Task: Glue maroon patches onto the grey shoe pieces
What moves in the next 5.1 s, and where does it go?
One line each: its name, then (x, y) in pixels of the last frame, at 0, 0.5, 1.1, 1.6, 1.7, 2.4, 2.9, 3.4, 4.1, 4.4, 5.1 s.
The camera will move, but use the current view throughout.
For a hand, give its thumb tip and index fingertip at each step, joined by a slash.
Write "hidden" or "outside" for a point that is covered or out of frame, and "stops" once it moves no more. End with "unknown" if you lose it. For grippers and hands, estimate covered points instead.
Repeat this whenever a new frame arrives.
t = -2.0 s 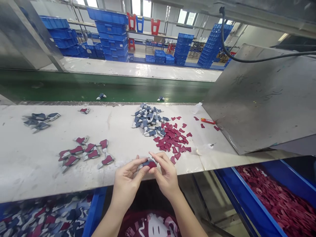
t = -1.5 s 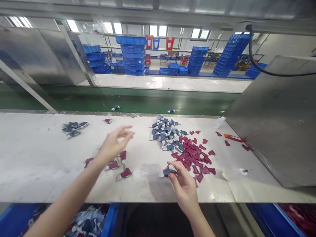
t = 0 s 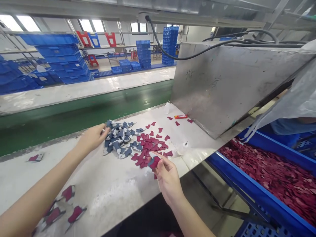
grey shoe piece with maroon patch: (154, 162) (146, 176) (127, 196) (121, 202) (121, 202) hidden hidden hidden hidden hidden hidden
grey shoe piece: (108, 124) (107, 177) (107, 177) (107, 177) (107, 177) (107, 177) (112, 173) (129, 191) (132, 187) stops
clear glue bottle: (182, 148) (182, 148) (182, 148) (182, 148) (182, 148) (182, 148) (182, 148) (176, 174) (154, 184) (154, 184) (158, 184)
left hand: (110, 130)/(107, 133) (127, 176)/(129, 170) (124, 206)/(125, 206) (121, 213)/(121, 211) (121, 213)/(121, 210) (59, 202)/(48, 200) (118, 175)/(115, 166) (129, 187)/(130, 181) (135, 189)/(133, 184) stops
right hand: (160, 159)/(151, 153) (149, 170)/(143, 164) (123, 204)/(125, 183) (124, 205)/(118, 195) (123, 207)/(117, 197) (178, 163)/(182, 155) (169, 163)/(176, 148) (168, 174)/(173, 164) (148, 184)/(148, 178) (148, 184)/(147, 178) (153, 182)/(152, 179)

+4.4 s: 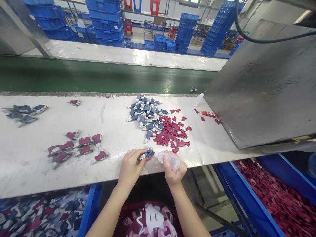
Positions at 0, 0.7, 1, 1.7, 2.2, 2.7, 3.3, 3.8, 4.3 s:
clear glue bottle: (169, 159) (172, 160) (175, 162) (165, 160) (169, 161) (175, 160) (210, 138) (209, 141) (209, 141)
grey shoe piece: (194, 90) (194, 90) (194, 90) (194, 90) (194, 90) (194, 90) (194, 90) (149, 84) (150, 95)
left hand: (148, 156)/(148, 152) (148, 157)/(148, 153) (148, 156)/(148, 152) (148, 157)/(148, 153) (148, 157)/(148, 152) (149, 156)/(148, 152) (147, 106)/(145, 103) (147, 90)/(141, 89) (145, 100)/(143, 101)
right hand: (164, 157)/(164, 152) (169, 158)/(168, 154) (172, 159)/(170, 155) (161, 159)/(161, 153) (166, 158)/(164, 156) (175, 156)/(171, 154) (206, 138)/(217, 137) (199, 143)/(202, 140) (188, 132)/(185, 130)

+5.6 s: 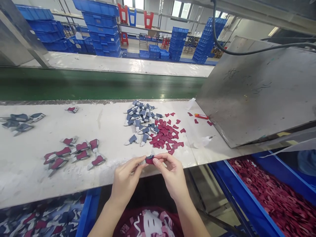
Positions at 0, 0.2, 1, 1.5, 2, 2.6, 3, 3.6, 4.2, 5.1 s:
grey shoe piece: (150, 158) (149, 159) (155, 162) (153, 161) (149, 159) (130, 156) (119, 153) (103, 149) stops
clear glue bottle: (202, 142) (202, 142) (202, 142) (202, 142) (202, 142) (202, 142) (202, 142) (192, 152) (165, 160) (166, 160)
grey shoe piece: (132, 140) (132, 140) (132, 140) (132, 140) (132, 140) (132, 140) (132, 140) (143, 156) stops
maroon patch: (150, 161) (149, 162) hidden hidden (150, 161) (132, 156) (120, 153) (103, 148) stops
left hand: (144, 164)/(147, 160) (145, 166)/(146, 160) (150, 169)/(151, 163) (148, 167)/(151, 158) (145, 162)/(146, 158) (126, 157)/(127, 154) (128, 146)/(124, 136) (142, 157)/(142, 155) (144, 160)/(142, 156) (145, 159)/(142, 158)
right hand: (154, 159)/(154, 159) (155, 161)/(154, 160) (159, 161)/(154, 158) (156, 163)/(153, 158) (158, 154)/(146, 153) (147, 158)/(145, 146) (195, 151)/(196, 147) (182, 150)/(193, 145) (159, 159)/(161, 154) (162, 158)/(163, 155)

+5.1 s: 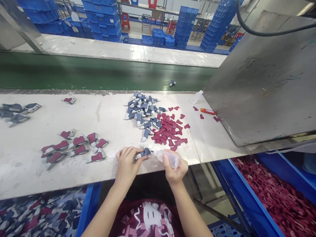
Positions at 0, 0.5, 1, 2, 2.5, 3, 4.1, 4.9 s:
clear glue bottle: (168, 157) (166, 158) (161, 159) (207, 141) (208, 137) stops
grey shoe piece: (173, 83) (173, 83) (173, 83) (173, 83) (143, 80) hidden (157, 122) (134, 119)
left hand: (146, 155)/(142, 154) (145, 155)/(143, 152) (144, 154)/(144, 152) (143, 130)/(137, 122) (144, 85)/(142, 78) unknown
right hand: (164, 156)/(165, 152) (162, 157)/(162, 153) (157, 157)/(157, 153) (199, 139)/(213, 144) (195, 143)/(199, 139) (184, 140)/(183, 135) (190, 139)/(190, 134) (190, 141)/(190, 137)

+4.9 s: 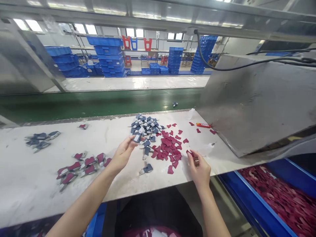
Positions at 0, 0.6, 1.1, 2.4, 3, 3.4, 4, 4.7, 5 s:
grey shoe piece: (147, 169) (147, 169) (147, 169) (147, 169) (147, 169) (147, 169) (147, 169) (151, 171) (151, 174)
grey shoe piece: (138, 138) (110, 144) (89, 155) (126, 151) stops
maroon patch: (189, 152) (187, 153) (187, 154) (187, 154) (188, 151) (189, 150) (189, 151) (155, 172) (153, 174)
grey shoe piece: (175, 104) (175, 104) (175, 104) (175, 104) (175, 104) (141, 103) (140, 128) (122, 132) (122, 132)
left hand: (137, 140)/(141, 139) (108, 148)/(112, 151) (96, 159)/(102, 157) (121, 158)/(108, 164) (131, 118)/(127, 116) (144, 103)/(142, 102) (141, 137)/(142, 129) (149, 175)/(150, 169) (151, 181)/(151, 173)
right hand: (189, 154)/(190, 151) (187, 155)/(191, 152) (187, 155)/(191, 152) (186, 155)/(190, 153) (188, 154)/(190, 152) (189, 153)/(191, 153) (190, 155)/(190, 154) (158, 171)/(158, 170) (157, 173)/(157, 175)

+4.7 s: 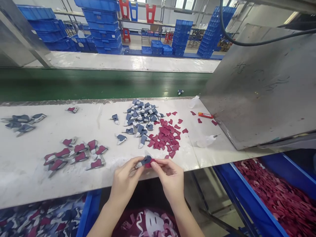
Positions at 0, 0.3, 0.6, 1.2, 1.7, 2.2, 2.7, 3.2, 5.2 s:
grey shoe piece: (145, 161) (146, 164) (147, 165) (150, 165) (153, 166) (150, 166) (145, 165) (144, 167) hidden
maroon patch: (150, 164) (147, 166) (149, 167) hidden hidden hidden (146, 170) (144, 167) hidden
grey shoe piece: (180, 92) (180, 92) (180, 92) (180, 92) (180, 92) (180, 92) (180, 92) (180, 92) (111, 93)
left hand: (143, 166)/(144, 160) (145, 173)/(145, 164) (147, 177)/(147, 166) (147, 173)/(146, 165) (150, 175)/(150, 167) (147, 174)/(147, 165) (143, 171)/(144, 165) (145, 169)/(147, 166) (112, 95)/(107, 95)
right hand: (153, 162)/(153, 162) (151, 165)/(152, 166) (152, 166)/(153, 168) (153, 168)/(149, 157) (159, 168)/(153, 163) (151, 169)/(150, 164) (145, 169)/(144, 162) (146, 162)/(146, 168) unknown

